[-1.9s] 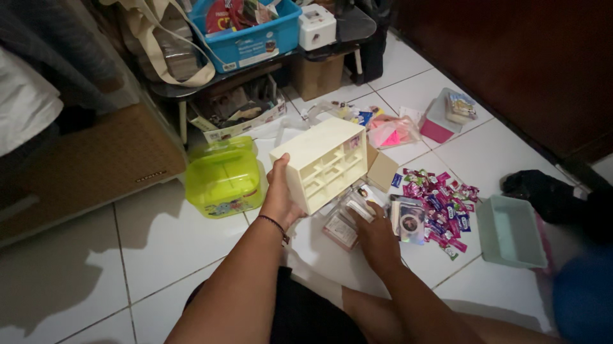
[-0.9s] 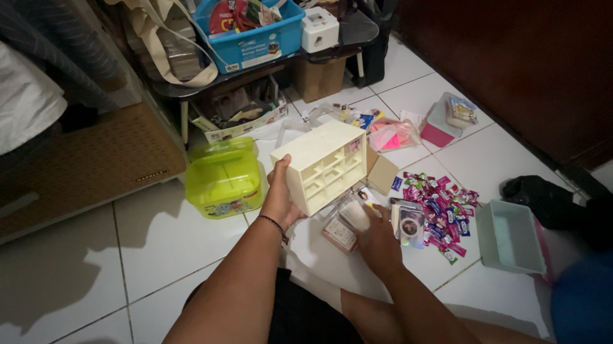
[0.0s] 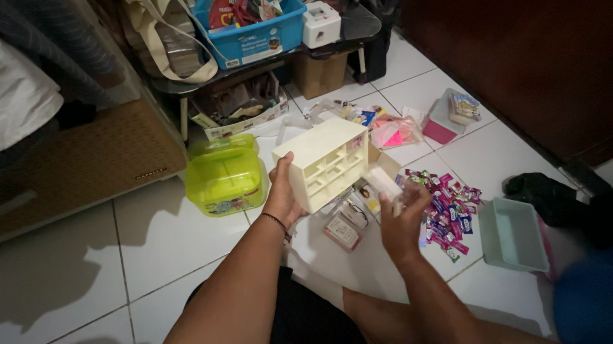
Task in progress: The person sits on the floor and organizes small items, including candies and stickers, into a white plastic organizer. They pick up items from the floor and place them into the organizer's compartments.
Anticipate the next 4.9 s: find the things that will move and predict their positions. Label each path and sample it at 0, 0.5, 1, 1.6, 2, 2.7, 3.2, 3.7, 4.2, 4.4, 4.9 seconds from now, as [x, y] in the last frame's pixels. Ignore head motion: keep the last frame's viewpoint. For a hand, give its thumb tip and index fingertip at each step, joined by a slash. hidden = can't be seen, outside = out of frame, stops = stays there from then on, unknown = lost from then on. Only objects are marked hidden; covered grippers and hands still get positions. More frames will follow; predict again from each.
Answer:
cream plastic drawer organizer: [323, 163] [333, 166] [342, 167] [338, 167] [337, 165] [320, 157] [302, 156] [326, 166] [344, 171] [347, 171] [349, 173]
clear drawer with white cards: [385, 185] [385, 183] [387, 177] [373, 161] [372, 156] [351, 144] [331, 139] [360, 152] hidden hidden hidden
clear drawer with orange-edged labels: [343, 231] [343, 231] [343, 231] [343, 231] [343, 231] [339, 234] [352, 228] [382, 181] stops
left hand: [290, 152]/[298, 158] [300, 155]/[300, 160] [304, 158]/[305, 161] [299, 157]/[326, 162] [294, 154]/[322, 161] [281, 155]/[292, 159] [268, 156]/[287, 154] [291, 164]/[320, 164] [315, 165]/[312, 170] [319, 167]/[312, 169] [321, 163]/[345, 170]
right hand: [383, 197]/[409, 184] [380, 191]/[412, 175] [382, 189]/[416, 174] [357, 204]/[389, 175] [366, 204]/[384, 181] [341, 253]/[354, 227] [349, 236]/[367, 214] [384, 193]/[405, 176] [380, 189]/[403, 168] [383, 187]/[406, 169] [373, 192]/[401, 171]

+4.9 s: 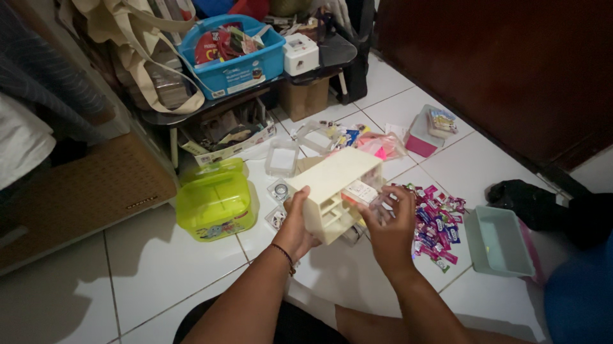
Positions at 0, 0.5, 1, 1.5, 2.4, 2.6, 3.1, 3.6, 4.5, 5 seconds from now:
cream plastic drawer organizer: [335, 193] [335, 192] [335, 192] [299, 173] [311, 183] [318, 187] [325, 188] [326, 190] [327, 182] [300, 174]
clear drawer with white cards: hidden [370, 182] [371, 182] [325, 153] [340, 167] [353, 174] hidden hidden [359, 168] [323, 156]
clear drawer with orange-edged labels: [365, 197] [347, 190] [346, 185] [304, 161] [321, 175] [333, 180] [343, 185] [343, 187] [334, 174] [304, 163]
clear drawer with picture cards: [352, 234] [350, 233] [348, 232] [346, 231] [353, 204] [342, 205] [342, 205] [339, 208] [315, 192] [290, 182]
left hand: [307, 186]/[332, 190] [300, 185]/[327, 190] [299, 186]/[323, 190] [262, 178]/[291, 173] [280, 182]/[301, 181] [292, 185]/[307, 187] [301, 186]/[295, 191] [298, 189]/[300, 194] [288, 182]/[322, 183] [264, 181]/[293, 176]
right hand: [358, 211]/[382, 190] [348, 227]/[370, 198] [348, 227]/[363, 195] [358, 249]/[359, 233] [362, 213]/[368, 208] [348, 219]/[356, 211] [342, 218]/[354, 204] [330, 225]/[352, 191] [330, 237]/[343, 202] [362, 252]/[367, 229]

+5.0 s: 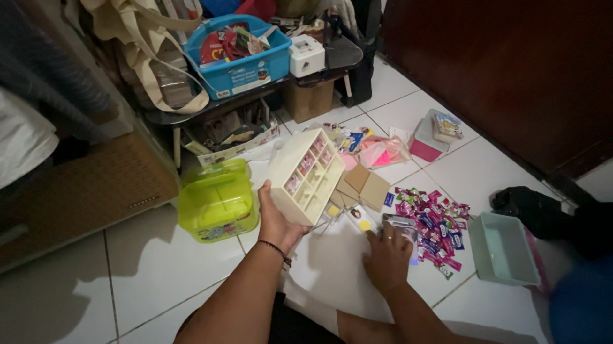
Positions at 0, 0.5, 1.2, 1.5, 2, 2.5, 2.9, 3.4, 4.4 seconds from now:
cream plastic drawer organizer: [303, 176] [307, 177] [309, 183] [314, 183] [316, 182] [318, 180] [320, 181] [323, 187] [338, 189]
clear drawer with white cards: [326, 158] [328, 159] [338, 169] [344, 170] [349, 167] [347, 163] [349, 164] [356, 176] [373, 184]
clear drawer with orange-edged labels: [306, 164] [308, 166] [321, 175] [329, 177] [329, 174] [327, 172] [329, 173] [338, 181] [345, 185]
clear drawer with picture cards: [292, 183] [294, 185] [307, 192] [315, 194] [313, 191] [312, 190] [313, 192] [322, 197] [320, 199]
clear drawer with yellow portrait sticker: [361, 220] [356, 236] [341, 211] [338, 216] [339, 211] [336, 213] [340, 213] [340, 214] [325, 212]
left hand: [266, 182]/[295, 177] [267, 181]/[298, 179] [280, 183]/[295, 185] [288, 187]/[283, 191] [286, 183]/[297, 187] [284, 185]/[301, 186] [287, 185]/[296, 189] [296, 186]/[317, 190] [294, 183]/[324, 189]
right hand: [363, 255]/[369, 231] [357, 256]/[365, 238] [345, 223]/[361, 203] [340, 226]/[356, 200] [339, 225]/[355, 201] [339, 226]/[356, 202] [343, 225]/[359, 199] [342, 226]/[359, 203] [398, 195]/[419, 173]

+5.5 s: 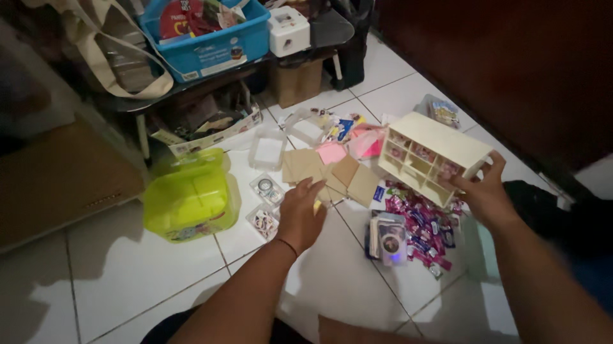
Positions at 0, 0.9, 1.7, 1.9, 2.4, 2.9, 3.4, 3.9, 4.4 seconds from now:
small yellow and white stickers: hidden hidden [334, 129] [330, 128] [326, 140] [331, 142] [326, 175] [293, 211] [295, 209]
left hand: [324, 207]/[322, 182] [313, 235]/[289, 189] [321, 227]/[294, 187] [328, 228]/[300, 187] [325, 229]/[298, 190] [316, 231]/[287, 196] [284, 203]/[282, 187] [281, 215]/[279, 201] [278, 213]/[279, 199]
right hand: [447, 178]/[488, 152] [451, 176]/[495, 150] [332, 133]/[335, 120] [333, 136]/[337, 120] [324, 143]/[326, 136] [335, 143]/[329, 139] [334, 182]/[329, 174] [300, 214]/[294, 207] [303, 216]/[309, 205]

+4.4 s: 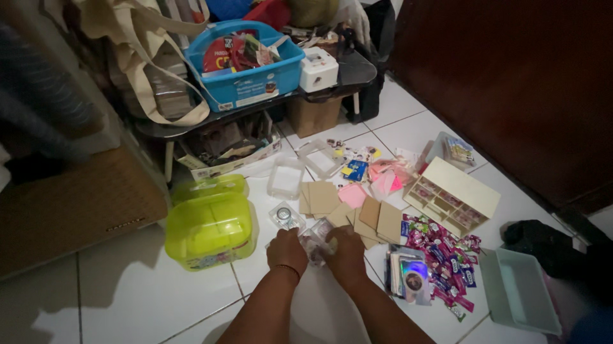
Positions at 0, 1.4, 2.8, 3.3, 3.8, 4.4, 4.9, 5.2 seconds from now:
clear drawer with loose stickers: [315, 239] [327, 218] [309, 191] [303, 190] [303, 191] [304, 189] [315, 193] [313, 196]
small yellow and white stickers: [315, 244] [321, 216] [301, 187] [296, 189] [295, 189] [298, 185] [302, 191] [304, 195]
bunch of small cut-out stickers: hidden hidden [346, 172] [345, 163] [346, 161] [346, 161] [326, 197] [318, 198]
left hand: [297, 247]/[298, 232] [328, 219]/[313, 202] [308, 190]/[285, 181] [301, 190]/[282, 185] [303, 190]/[283, 184] [305, 189]/[283, 182] [310, 198]/[290, 182] [311, 198]/[293, 186]
right hand: [323, 251]/[329, 240] [345, 224]/[349, 218] [350, 167]/[350, 167] [345, 160]/[353, 161] [342, 163]/[351, 160] [348, 161]/[352, 161] [340, 207]/[338, 206] [323, 203]/[326, 198]

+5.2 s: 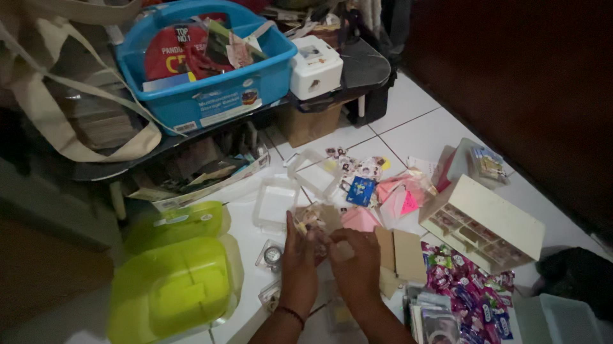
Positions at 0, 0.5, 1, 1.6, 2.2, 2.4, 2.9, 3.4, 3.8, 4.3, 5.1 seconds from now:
small blue packet: [361, 190] [361, 190] [361, 190] [361, 190] [360, 190] [358, 190] [371, 175] [395, 181] [415, 187] [415, 187] hidden
left hand: [312, 235]/[288, 214] [314, 237]/[295, 214] [313, 234]/[294, 213] [317, 236]/[296, 217] [320, 237]/[298, 217] stops
right hand: [328, 242]/[332, 236] [371, 194]/[371, 186] [394, 182]/[389, 176] [404, 186]/[394, 187] [366, 203]/[366, 180] [356, 207]/[364, 175] [367, 179]/[381, 164] [400, 197]/[415, 167] [359, 190]/[379, 188] [359, 193]/[370, 185] [380, 169]/[385, 172]

